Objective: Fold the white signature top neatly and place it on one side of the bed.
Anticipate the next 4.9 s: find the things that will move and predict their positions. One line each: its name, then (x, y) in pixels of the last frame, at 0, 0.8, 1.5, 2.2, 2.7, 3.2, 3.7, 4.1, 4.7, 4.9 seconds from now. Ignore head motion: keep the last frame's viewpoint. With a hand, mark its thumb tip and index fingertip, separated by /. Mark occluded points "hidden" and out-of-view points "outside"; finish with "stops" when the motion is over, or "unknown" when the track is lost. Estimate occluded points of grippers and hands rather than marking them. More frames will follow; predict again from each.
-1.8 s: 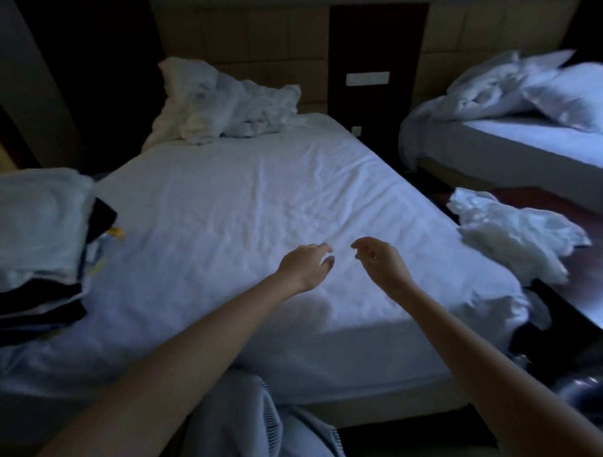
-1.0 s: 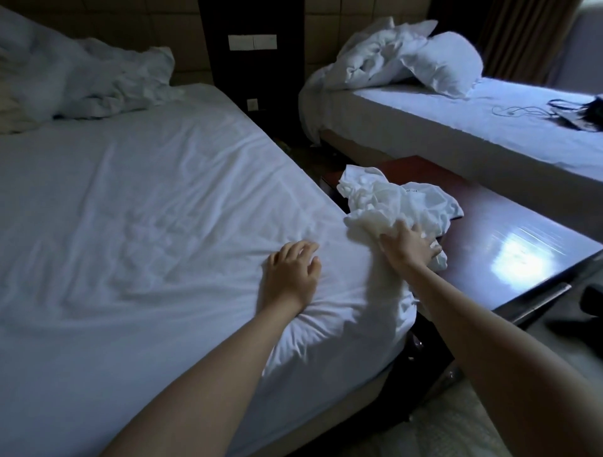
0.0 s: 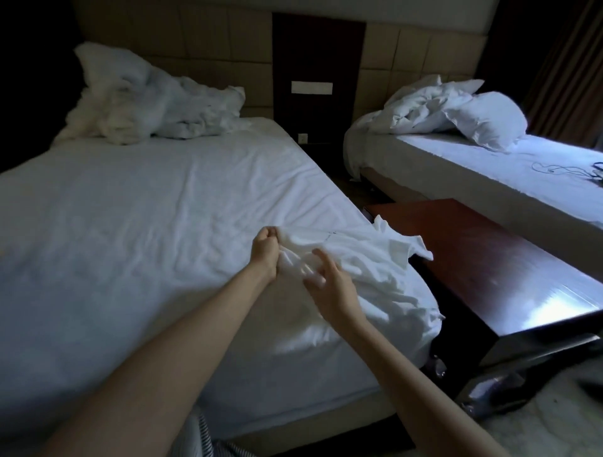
white T-shirt with black signature print: (356, 266) (274, 318) (293, 368) (281, 381) (256, 368) (238, 347) (253, 322) (247, 324) (250, 347) (233, 326)
left hand: (275, 238)/(282, 236) (259, 367)/(219, 391) (224, 299)/(212, 285) (280, 330)/(286, 310) (246, 282)/(253, 262) (140, 226)/(189, 211) (168, 187)/(176, 165) (151, 185)/(134, 193) (159, 240)/(166, 245) (148, 191)/(145, 192)
right hand: (306, 276)/(310, 251) (322, 328)/(347, 319) (369, 306)/(363, 294) (324, 237)/(304, 232) (302, 195)/(285, 186) (331, 170)/(318, 158) (329, 199)/(339, 202) (330, 202)/(343, 213) (328, 235)/(322, 242) (303, 264)/(313, 232)

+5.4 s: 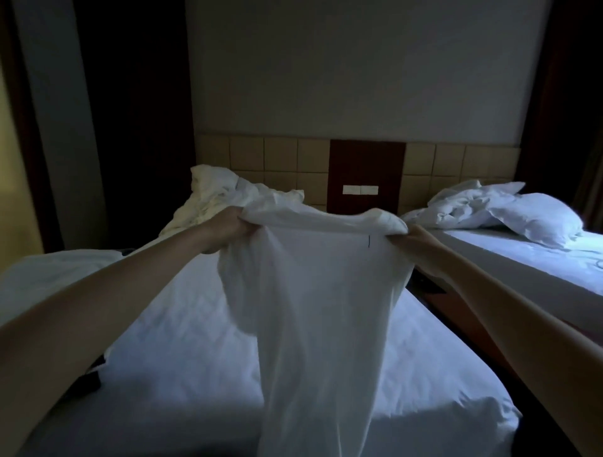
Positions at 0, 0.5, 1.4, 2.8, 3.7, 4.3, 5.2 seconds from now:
white T-shirt with black signature print: (318, 311) (293, 282) (275, 327) (252, 262) (249, 296) (253, 323) (255, 336)
left hand: (272, 219)/(271, 218) (244, 192)/(244, 195) (215, 291)/(210, 266) (208, 285)/(209, 273) (204, 338)/(190, 336) (185, 384)/(190, 387) (142, 381)/(138, 376)
right hand: (380, 233)/(375, 232) (366, 207)/(368, 202) (343, 286)/(343, 265) (296, 277)/(296, 258) (307, 323)/(312, 324) (322, 365)/(322, 359) (219, 432)/(215, 388)

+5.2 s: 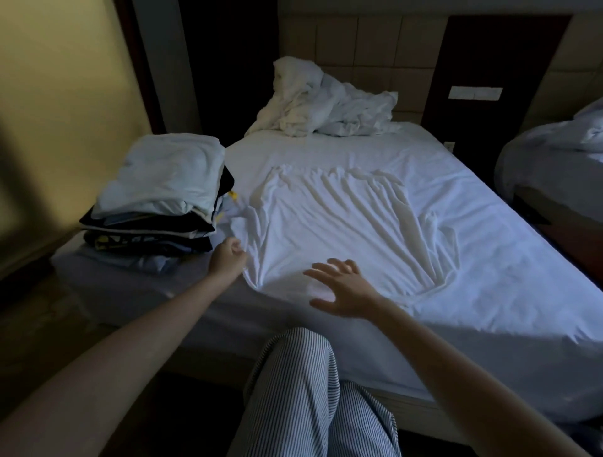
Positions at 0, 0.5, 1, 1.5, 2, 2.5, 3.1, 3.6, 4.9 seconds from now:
white T-shirt with black signature print: (339, 234) (339, 237) (335, 237) (351, 237) (349, 235) (336, 233) (344, 241) (357, 245) (373, 249)
left hand: (242, 251)/(238, 248) (245, 238)/(227, 226) (235, 221)/(237, 217) (302, 253)/(308, 239) (308, 259)/(309, 242) (403, 247)/(404, 245) (419, 262)/(424, 247) (443, 286)/(444, 263) (460, 233)/(459, 229)
right hand: (308, 301)/(303, 268) (263, 289)/(268, 277) (273, 339)/(269, 294) (281, 351)/(269, 308) (309, 309)/(294, 290) (434, 258)/(442, 246) (463, 241)/(462, 246) (495, 252)/(496, 269) (522, 262)/(514, 269)

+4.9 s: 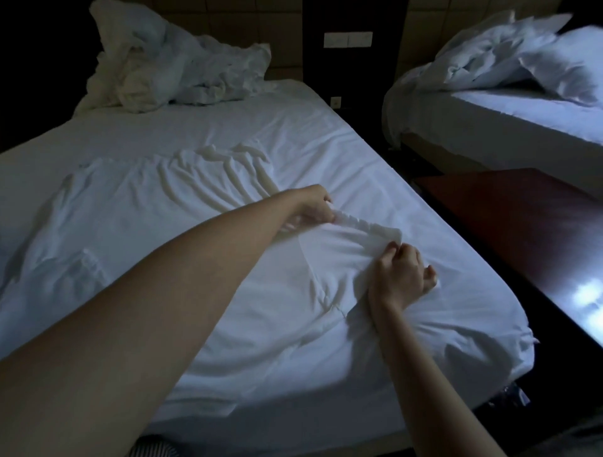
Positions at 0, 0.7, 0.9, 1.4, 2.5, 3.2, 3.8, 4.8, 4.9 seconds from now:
white T-shirt with black signature print: (221, 269) (193, 274) (168, 272) (147, 275) (156, 274) (160, 269) (159, 269) (160, 276) (161, 275)
left hand: (331, 217)/(332, 210) (294, 196)/(302, 201) (233, 202)/(247, 211) (251, 267)/(260, 242) (273, 209)/(262, 213) (292, 247)/(292, 226) (169, 301)/(184, 292) (39, 250)/(35, 259) (31, 251)/(27, 260)
right hand: (400, 246)/(395, 252) (347, 221)/(340, 232) (220, 251)/(227, 254) (261, 330)/(264, 276) (313, 308)/(299, 298) (296, 329)/(294, 305) (191, 324)/(218, 320) outside outside

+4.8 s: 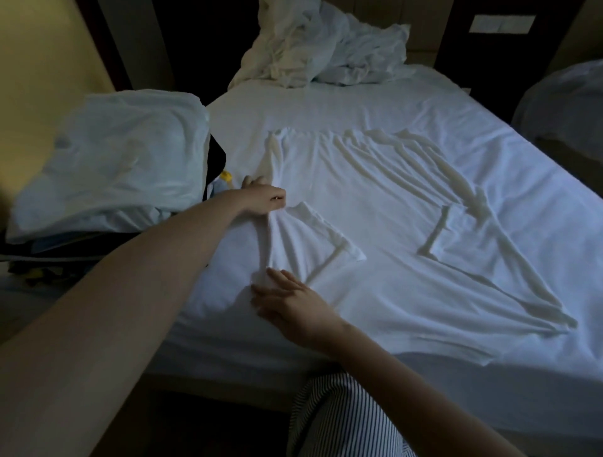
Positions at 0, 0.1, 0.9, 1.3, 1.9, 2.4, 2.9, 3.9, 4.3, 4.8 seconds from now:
white T-shirt with black signature print: (386, 240) (385, 239) (390, 246) (391, 234) (404, 257) (421, 368) (401, 310) (358, 259) (361, 256) (360, 252)
left hand: (281, 198)/(276, 205) (275, 198)/(269, 204) (312, 362)/(309, 282) (289, 301)/(298, 280) (292, 280)/(284, 283) (283, 370)/(260, 349) (287, 223)/(278, 236) (273, 176)/(257, 183) (266, 162)/(258, 164) (295, 165)/(285, 164)
right hand: (260, 313)/(257, 307) (252, 315)/(245, 312) (468, 368)/(454, 299) (501, 314)/(491, 298) (527, 301)/(519, 308) (587, 384)/(570, 401) (516, 235)/(533, 264) (442, 177)/(467, 177) (481, 169)/(480, 176) (464, 164)/(472, 159)

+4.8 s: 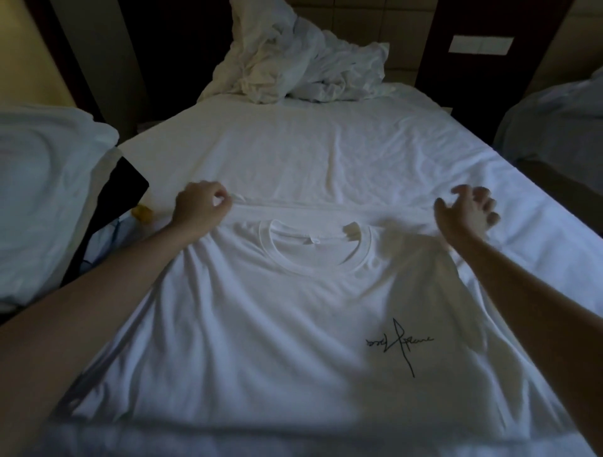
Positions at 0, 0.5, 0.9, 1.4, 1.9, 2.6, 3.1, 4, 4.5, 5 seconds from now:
white T-shirt with black signature print: (311, 316) (307, 313) (313, 295) (321, 294) (321, 294) (316, 312) (328, 293) (335, 296) (294, 286) (296, 309)
left hand: (233, 198)/(225, 196) (251, 220)/(237, 216) (263, 203)/(244, 204) (306, 262)/(299, 234) (249, 283)/(247, 255) (252, 314)/(238, 289) (324, 255)/(305, 220) (342, 249)/(326, 234) (262, 137)/(255, 150) (149, 181)/(150, 199)
right hand: (441, 199)/(452, 193) (387, 221)/(401, 228) (381, 207)/(397, 215) (344, 248)/(338, 241) (360, 306)/(353, 269) (313, 421)/outside (319, 344)/(312, 356) (323, 340)/(316, 370) (419, 258)/(405, 275) (473, 185)/(471, 194)

